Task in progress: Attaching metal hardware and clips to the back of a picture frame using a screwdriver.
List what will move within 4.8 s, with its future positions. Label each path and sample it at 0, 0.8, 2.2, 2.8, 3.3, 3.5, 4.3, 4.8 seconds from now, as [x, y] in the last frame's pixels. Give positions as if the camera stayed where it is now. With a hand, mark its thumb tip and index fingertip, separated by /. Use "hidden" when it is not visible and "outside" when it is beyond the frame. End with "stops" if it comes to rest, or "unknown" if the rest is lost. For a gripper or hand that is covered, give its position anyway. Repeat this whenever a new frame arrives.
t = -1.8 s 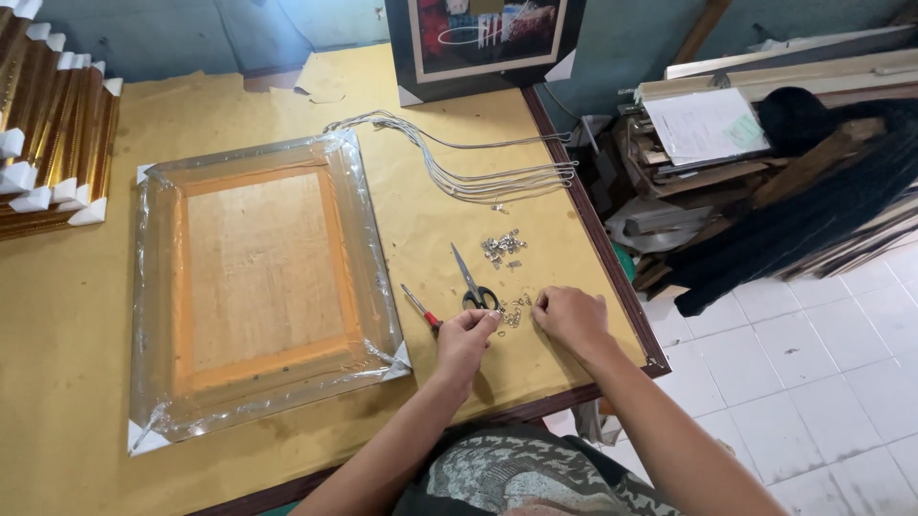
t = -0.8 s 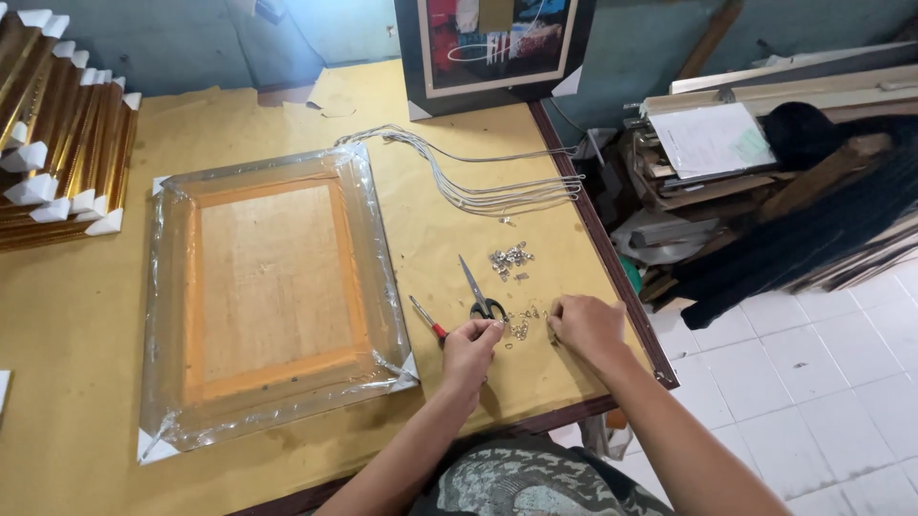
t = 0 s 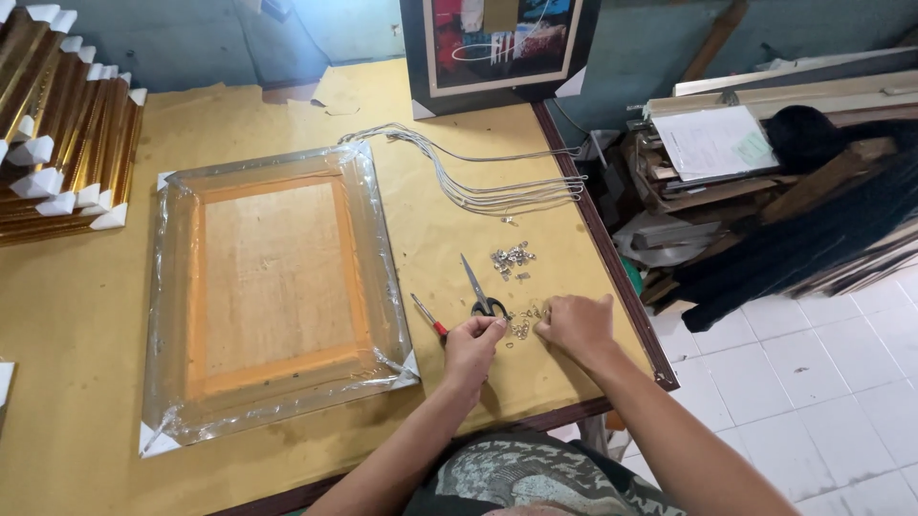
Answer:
small metal hanger clip: [503, 321] [514, 335] [524, 334] [518, 331] [515, 325] stops
left hand: [503, 325]/[505, 324] [516, 339]/[516, 339] [525, 339]/[522, 335] [517, 337]/[519, 337] [509, 327]/[518, 333] [514, 322]/[520, 330] [518, 327]/[516, 325] [522, 326]/[518, 324]
right hand: [544, 321]/[547, 324] [524, 331]/[518, 322] [532, 334]/[527, 320] [526, 340]/[520, 326] [514, 336]/[514, 317] [527, 327]/[521, 318] [527, 334]/[522, 318] [525, 327]/[518, 319]

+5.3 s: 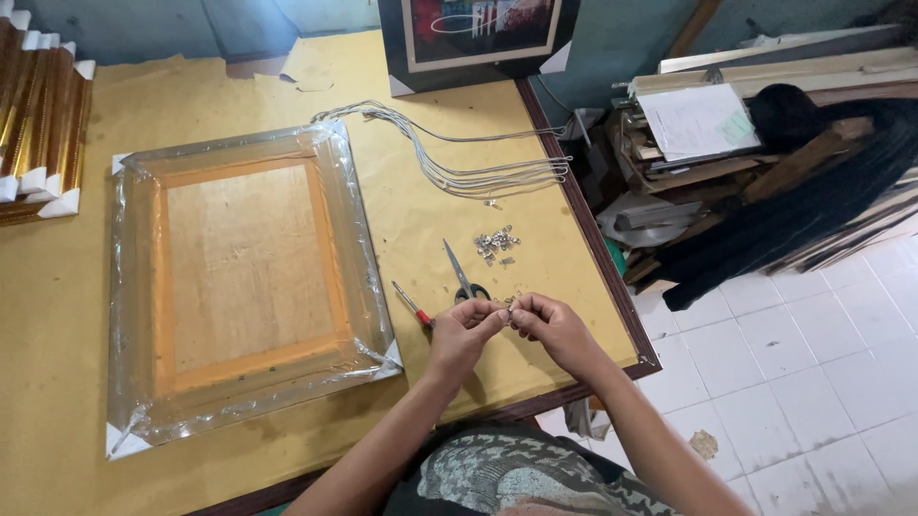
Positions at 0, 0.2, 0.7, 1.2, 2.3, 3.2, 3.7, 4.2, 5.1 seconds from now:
small metal hanger clip: [508, 311] [513, 313] [511, 310] [511, 311] [512, 311] [487, 311] [503, 323] [492, 320] [326, 362]
small metal screw: hidden hidden hidden hidden hidden hidden [566, 314] [561, 313] [386, 330]
left hand: [512, 313]/[506, 307] [516, 321]/[505, 312] [508, 315]/[508, 311] [509, 310]/[509, 310] [514, 312]/[512, 315] [489, 318]/[487, 315] [504, 328]/[503, 318] [493, 328]/[492, 317] [326, 365]/[322, 354]
right hand: [513, 312]/[510, 317] [515, 315]/[514, 320] [520, 314]/[515, 317] [513, 316]/[511, 311] [514, 321]/[512, 317] [553, 301]/[549, 295] [573, 320]/[566, 314] [564, 310]/[565, 309] [391, 329]/[394, 323]

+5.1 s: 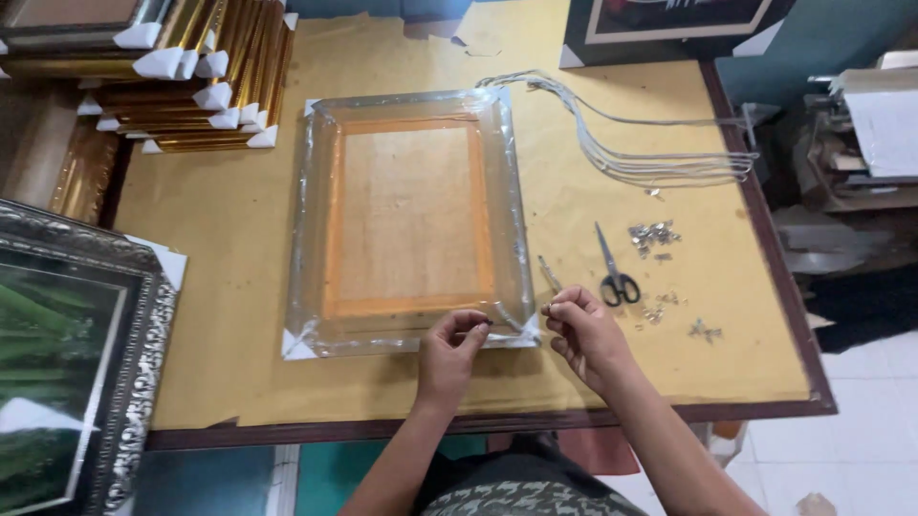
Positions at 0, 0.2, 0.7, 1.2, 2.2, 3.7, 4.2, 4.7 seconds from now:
small metal hanger clip: [488, 322] [434, 327] [347, 333] [350, 332] [355, 323] [332, 367] [333, 352] [370, 319]
small metal screw: [546, 308] [494, 306] [377, 325] [360, 331] [362, 322] [343, 365] [344, 349] [377, 317]
left hand: [487, 325]/[486, 315] [434, 333]/[431, 319] [343, 336]/[348, 328] [345, 334]/[348, 332] [349, 325]/[351, 327] [325, 374]/[322, 371] [319, 357]/[326, 350] [364, 326]/[365, 321]
right hand: [552, 309]/[556, 303] [497, 308]/[501, 295] [374, 329]/[381, 318] [363, 334]/[362, 326] [364, 327]/[360, 323] [343, 372]/[340, 373] [347, 353]/[339, 369] [376, 325]/[383, 323]

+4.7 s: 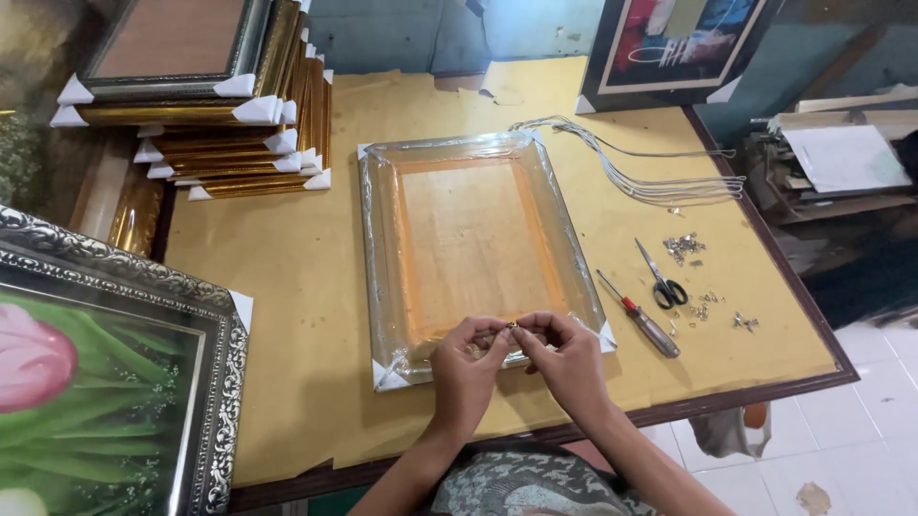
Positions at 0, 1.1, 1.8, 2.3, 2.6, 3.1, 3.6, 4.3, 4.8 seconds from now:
red-collared screwdriver: [638, 315] [638, 315] [638, 315] [638, 315] [638, 315] [638, 315] [638, 315] [642, 310] [579, 282]
small metal hanger clip: [511, 325] [543, 311] [547, 315] [549, 321] [546, 322] [548, 326] [547, 325] [515, 311] [379, 326]
small metal screw: [514, 324] [545, 310] [549, 314] [551, 319] [548, 321] [550, 325] [548, 324] [517, 311] [380, 326]
left hand: [511, 332]/[509, 328] [539, 318]/[538, 318] [541, 322]/[542, 321] [547, 328]/[546, 327] [543, 330]/[542, 327] [545, 333]/[547, 332] [546, 333]/[549, 331] [517, 317]/[509, 310] [380, 336]/[379, 329]
right hand: [517, 331]/[517, 329] [552, 307]/[546, 319] [561, 310]/[546, 325] [563, 313]/[548, 332] [555, 326]/[554, 327] [561, 321]/[552, 342] [555, 331]/[555, 331] [657, 335]/[649, 300] [590, 312]/[577, 285]

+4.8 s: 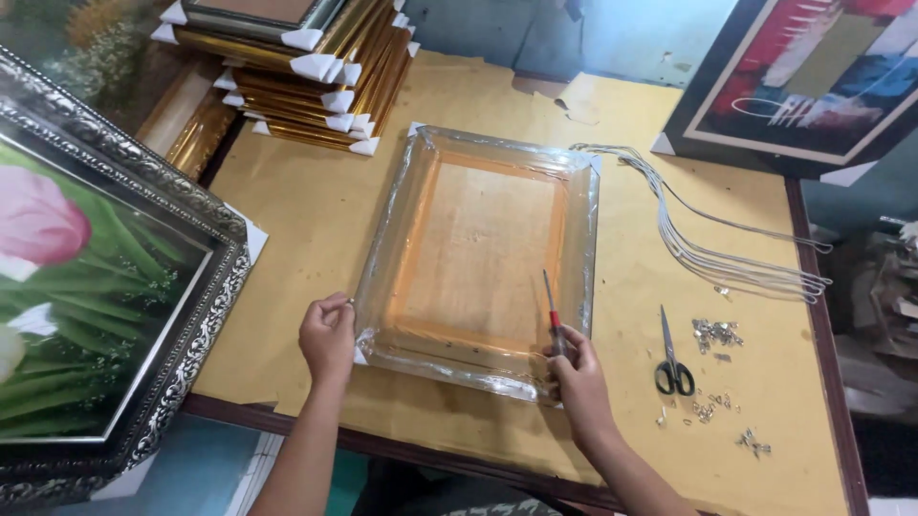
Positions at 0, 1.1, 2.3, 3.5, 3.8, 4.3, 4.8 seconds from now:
red-collared screwdriver: [555, 330] [479, 328] [386, 316] [382, 303] [377, 292] [362, 278] [359, 268]
plastic-wrapped picture frame with taped wooden back: [483, 254] [474, 266] [461, 257] stops
small metal hanger clip: [350, 301] [380, 277] [378, 286] [381, 285] [385, 287] [379, 292] [381, 295]
small metal screw: [351, 301] [381, 277] [379, 285] [382, 285] [386, 287] [382, 292] [382, 295]
left hand: [347, 310]/[349, 303] [377, 283]/[380, 277] [372, 287]/[376, 282] [377, 289]/[381, 282] stops
right hand: [553, 365]/[555, 332] [474, 352]/[496, 328] [404, 340]/[408, 321] [402, 326]/[412, 311] [409, 317]/[396, 298] [391, 293]/[376, 282] [390, 283]/[371, 280]

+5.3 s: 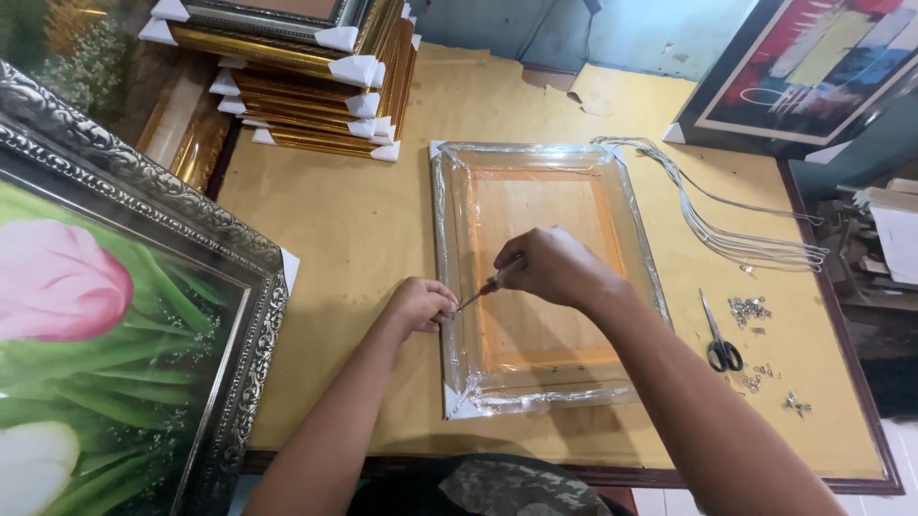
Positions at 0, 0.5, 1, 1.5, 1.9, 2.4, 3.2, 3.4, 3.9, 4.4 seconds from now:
red-collared screwdriver: [493, 282] [492, 280] [492, 284] [491, 284] [499, 282] [501, 285] [483, 292] [481, 294] [472, 276] [471, 285]
right hand: [505, 280]/[500, 276] [504, 276]/[500, 267] [501, 285]/[496, 277] [493, 269]/[501, 273] [507, 261]/[510, 269] [510, 266]/[511, 270] [480, 296]/[482, 297] [479, 300]/[482, 298] [461, 262]/[472, 256] [457, 278]/[466, 272]

